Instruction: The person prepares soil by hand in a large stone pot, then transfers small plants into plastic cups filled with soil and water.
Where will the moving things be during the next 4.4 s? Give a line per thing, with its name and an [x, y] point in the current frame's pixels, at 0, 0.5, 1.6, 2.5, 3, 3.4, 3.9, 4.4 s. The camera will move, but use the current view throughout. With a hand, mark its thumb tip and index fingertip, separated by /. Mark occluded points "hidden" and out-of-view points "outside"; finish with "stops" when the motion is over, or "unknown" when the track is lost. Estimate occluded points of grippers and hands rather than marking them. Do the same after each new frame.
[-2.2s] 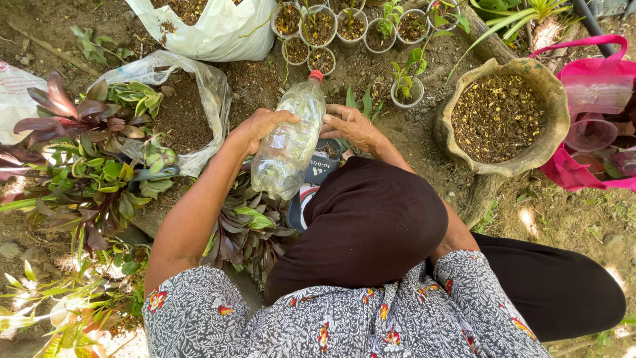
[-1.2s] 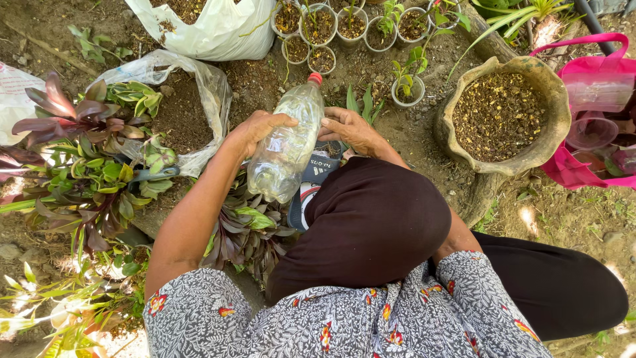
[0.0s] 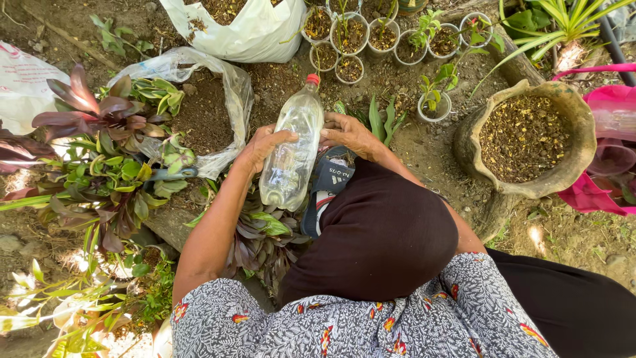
clear plastic bottle with red cap: [293, 144] [295, 137] [290, 141] [285, 159] [285, 160] [285, 154] [291, 153] [295, 151]
left hand: [293, 137]/[296, 134] [299, 127]/[301, 128] [294, 127]/[293, 130] [302, 125]/[304, 122] [301, 126]/[302, 122] [300, 124]/[299, 121] [300, 130]/[299, 129] [298, 127]/[297, 128]

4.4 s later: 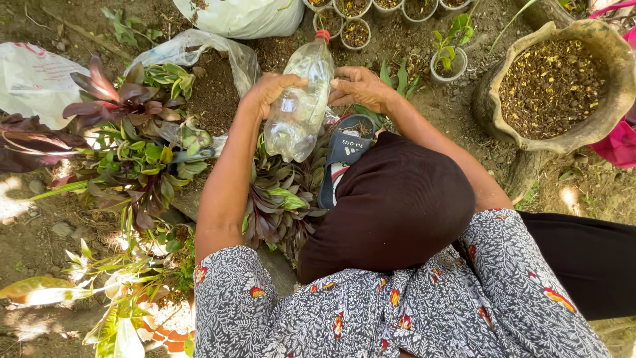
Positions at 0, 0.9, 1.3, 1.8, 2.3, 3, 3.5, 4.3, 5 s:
clear plastic bottle with red cap: [301, 98] [274, 42] [275, 45] [274, 27] stops
left hand: [305, 80]/[305, 85] [290, 64]/[256, 40] [293, 56]/[252, 49] [352, 75]/[343, 77] outside [413, 93]/[415, 87] [395, 110]/[395, 106] [418, 130]/[433, 122] [407, 92]/[405, 91]
right hand: [333, 82]/[326, 76] [368, 54]/[365, 48] [378, 53]/[376, 41] [394, 17]/[396, 1] outside [461, 52]/[459, 43] [450, 58]/[452, 49] [446, 80]/[449, 65] [466, 79]/[470, 68]

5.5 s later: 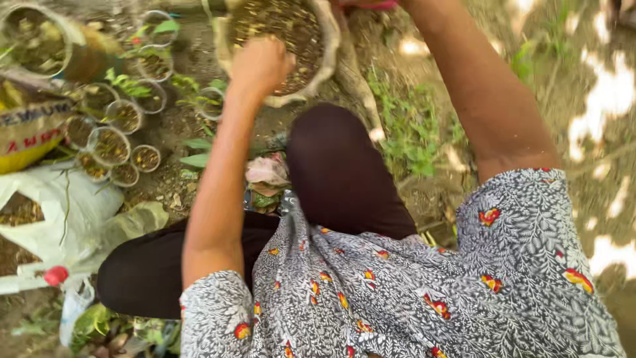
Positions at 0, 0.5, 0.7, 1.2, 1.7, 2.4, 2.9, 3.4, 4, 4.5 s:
empty clear plastic cup: [411, 0] [411, 0] [411, 0] [411, 0] outside [343, 29] [362, 29] outside [472, 2] [277, 48]
small red bottle cap: hidden hidden hidden hidden outside [351, 22] hidden hidden hidden [517, 38]
left hand: [290, 63]/[277, 64] [403, 25]/[403, 6] [390, 38]/[396, 20] [377, 48]/[379, 37] outside [342, 22]/[335, 6] [356, 7]/[351, 4] outside [434, 33]/[424, 47] [268, 75]/[269, 69]

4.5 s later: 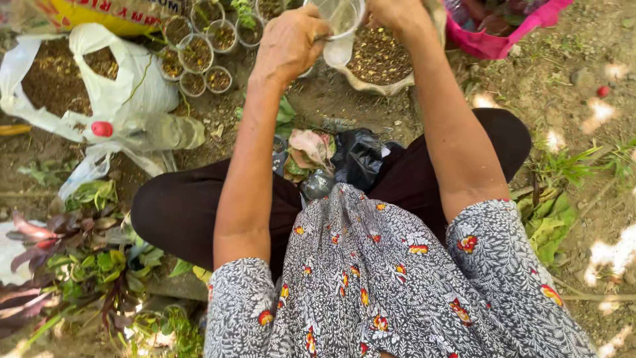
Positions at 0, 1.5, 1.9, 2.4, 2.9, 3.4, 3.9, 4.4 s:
empty clear plastic cup: [336, 22] [327, 76] [323, 82] [326, 81] [330, 79] [333, 84] [335, 83] [328, 79]
knife with wrapped handle: [346, 125] [304, 93] [254, 87] [285, 61] [317, 67] [322, 71] [323, 71] [320, 64]
left hand: [321, 44]/[324, 38] [304, 101]/[301, 98] [265, 90]/[254, 97] [285, 60]/[273, 55] [315, 68]/[306, 66] [321, 74]/[311, 68] [321, 74]/[311, 67] [322, 68]/[310, 55]
right hand: [353, 12]/outside [337, 66]/[333, 56] [332, 70]/[331, 62] [333, 74]/[331, 63] [333, 74]/[326, 63] [335, 78]/[332, 65] [336, 78]/[334, 64] [328, 78]/[323, 67]

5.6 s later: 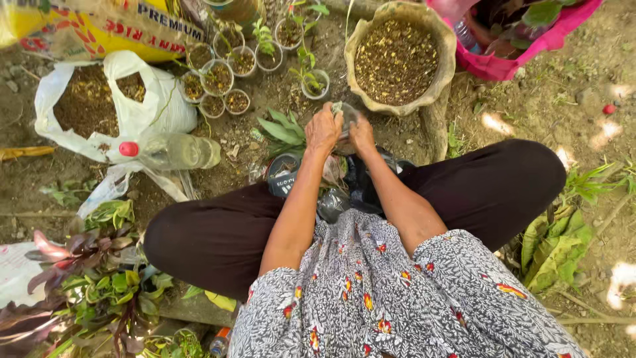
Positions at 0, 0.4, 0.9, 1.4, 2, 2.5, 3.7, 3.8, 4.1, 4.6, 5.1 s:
empty clear plastic cup: [345, 121] [345, 126] [340, 124] [336, 126] [338, 119] [325, 97] [432, 36] [432, 34] [434, 37] [422, 35] outside
knife with wrapped handle: [337, 108] [340, 112] [332, 110] [332, 127] [334, 122] [333, 107] [416, 64] [416, 64] [421, 62] [409, 59] [370, 81]
left hand: [341, 107]/[331, 100] [342, 116]/[333, 106] [334, 114]/[327, 102] [324, 133]/[343, 122] [325, 127]/[337, 113] [331, 115]/[335, 93] [398, 73]/[400, 79] [397, 68]/[398, 78] [403, 64]/[404, 74] [401, 76]/[392, 53] [357, 104]/[356, 82]
right hand: [348, 117]/[348, 102] [345, 113]/[350, 110] [349, 117]/[345, 106] [338, 117]/[343, 108] [340, 117]/[338, 105] [343, 89]/[322, 97] [477, 12]/[451, 0] [476, 13]/outside [477, 9]/outside [462, 1]/outside [395, 9]/outside

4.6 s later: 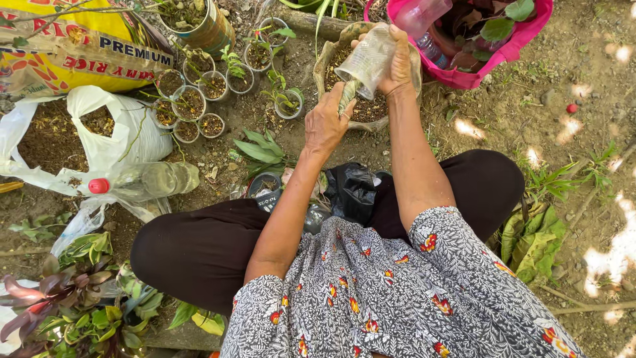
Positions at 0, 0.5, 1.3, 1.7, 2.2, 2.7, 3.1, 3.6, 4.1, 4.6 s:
empty clear plastic cup: [367, 62] [349, 36] [310, 52] [328, 56] [338, 70] [340, 69] [332, 59] [320, 99] [316, 105] [332, 71]
knife with wrapped handle: [349, 92] [323, 109] [325, 123] [332, 146] [320, 156] [312, 161] stops
left hand: [352, 102]/[341, 81] [318, 129]/[314, 108] [317, 139]/[316, 122] [318, 154]/[322, 144] [317, 152]/[305, 149] [332, 75]/[338, 72] [321, 69]/[322, 62] [314, 63]/[320, 59] [315, 68]/[320, 68] [302, 56]/[315, 57]
right hand: [397, 29]/[376, 26] [330, 46]/[354, 12] [304, 78]/[317, 25] [344, 38]/[342, 15] [363, 41]/[356, 31] [372, 38]/[362, 37] [346, 55]/[359, 21] [310, 128]/[297, 82] [304, 136]/[292, 94] [332, 72]/[344, 38]

